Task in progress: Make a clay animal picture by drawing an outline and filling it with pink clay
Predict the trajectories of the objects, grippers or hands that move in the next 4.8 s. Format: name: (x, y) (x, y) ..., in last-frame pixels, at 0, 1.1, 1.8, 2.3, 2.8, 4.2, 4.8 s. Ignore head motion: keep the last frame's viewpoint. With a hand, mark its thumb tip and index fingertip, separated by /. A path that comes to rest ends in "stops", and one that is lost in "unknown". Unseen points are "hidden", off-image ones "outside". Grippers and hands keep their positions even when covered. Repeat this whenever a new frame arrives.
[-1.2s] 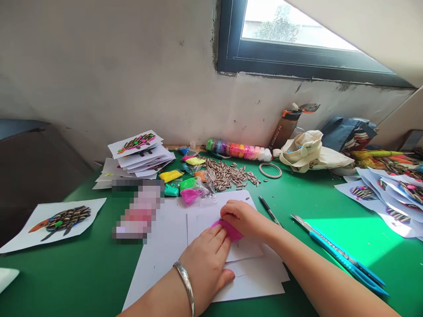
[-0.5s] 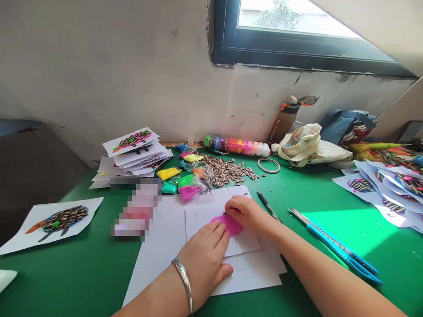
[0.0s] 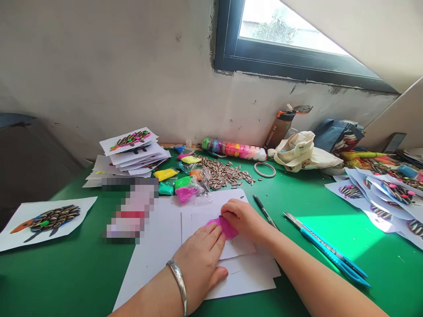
left hand: (228, 269)/(227, 236) (224, 266)/(228, 236) (225, 257)/(232, 234) (229, 242)/(221, 216) (231, 242)/(222, 214) (232, 238)/(224, 214) (230, 236)/(222, 214)
right hand: (227, 213)/(223, 220) (228, 213)/(224, 220) (229, 206)/(224, 208) (228, 203)/(224, 207) stops

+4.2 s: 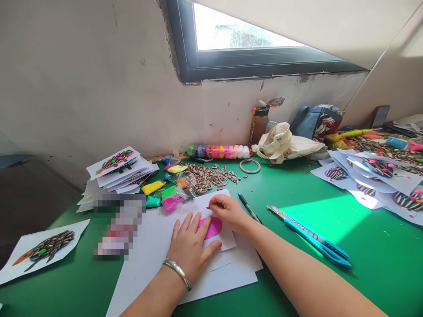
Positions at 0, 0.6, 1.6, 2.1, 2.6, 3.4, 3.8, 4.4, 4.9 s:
left hand: (217, 241)/(210, 218) (215, 239)/(208, 219) (200, 237)/(198, 221) (204, 240)/(202, 222) (202, 241)/(200, 223) (197, 246)/(197, 225) (198, 246)/(197, 225) (197, 247)/(195, 225) (197, 250)/(194, 223)

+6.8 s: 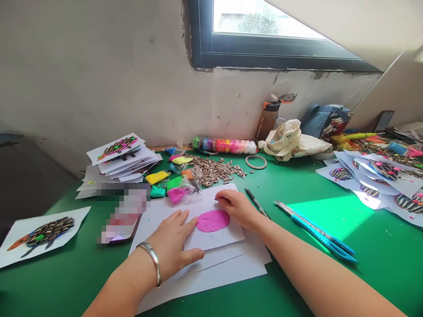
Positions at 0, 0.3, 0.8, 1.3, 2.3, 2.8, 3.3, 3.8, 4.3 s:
striped sunflower seed: (217, 201) (217, 201) (217, 201) (228, 230) (221, 228) hidden hidden hidden hidden
left hand: (202, 251)/(197, 218) (203, 250)/(197, 222) (204, 247)/(203, 226) (216, 257)/(220, 224) (216, 255)/(219, 219) (216, 254)/(218, 221) (217, 258)/(219, 221) (217, 259)/(218, 220) unknown
right hand: (222, 201)/(215, 202) (222, 201)/(215, 202) (222, 199)/(216, 200) (234, 227)/(228, 232) (227, 225)/(221, 230) (224, 226)/(218, 232) (224, 227)/(217, 232) (225, 227)/(220, 233) (229, 225)/(221, 230)

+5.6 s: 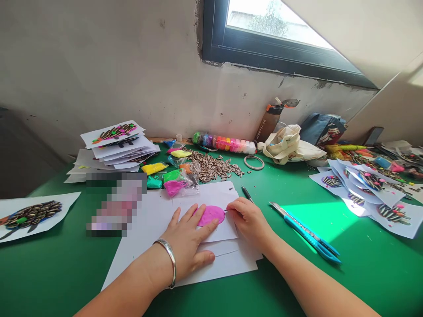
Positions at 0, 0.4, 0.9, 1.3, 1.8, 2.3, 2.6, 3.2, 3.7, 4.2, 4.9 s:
right hand: (232, 210)/(226, 213) (233, 212)/(223, 206) (233, 225)/(220, 223) (232, 229)/(219, 228) (232, 228)/(219, 224) (235, 224)/(221, 222) (234, 223)/(223, 223) (236, 223)/(224, 225) (231, 233)/(220, 229) (226, 238)/(219, 229) (217, 251)/(208, 230)

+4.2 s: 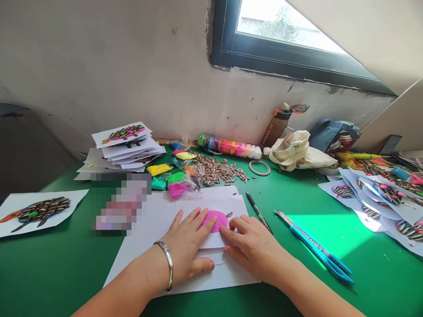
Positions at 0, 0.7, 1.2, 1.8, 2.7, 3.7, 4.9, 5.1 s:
small white paper with drawn outline: (209, 225) (209, 225) (209, 225) (205, 232) (201, 233) (203, 232) (207, 225) (207, 225)
left hand: (210, 263)/(217, 221) (202, 250)/(206, 219) (203, 253)/(208, 220) (195, 246)/(198, 212) (194, 248)/(200, 210) (193, 246)/(198, 212) (198, 251)/(202, 212) (199, 252)/(203, 213)
right hand: (229, 245)/(221, 235) (219, 258)/(211, 236) (211, 265)/(205, 236) (208, 269)/(200, 232) (197, 262)/(190, 227) (193, 250)/(193, 218) (215, 243)/(214, 211) (213, 244)/(210, 212)

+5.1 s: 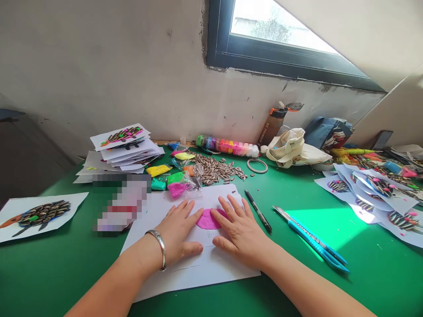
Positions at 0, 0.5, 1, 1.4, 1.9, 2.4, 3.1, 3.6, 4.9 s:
right hand: (214, 240)/(210, 209) (213, 232)/(211, 207) (224, 226)/(221, 203) (231, 238)/(223, 212) (229, 246)/(221, 217) (213, 259)/(205, 222) (214, 244)/(210, 213) (210, 241)/(208, 212) (214, 233)/(213, 206)

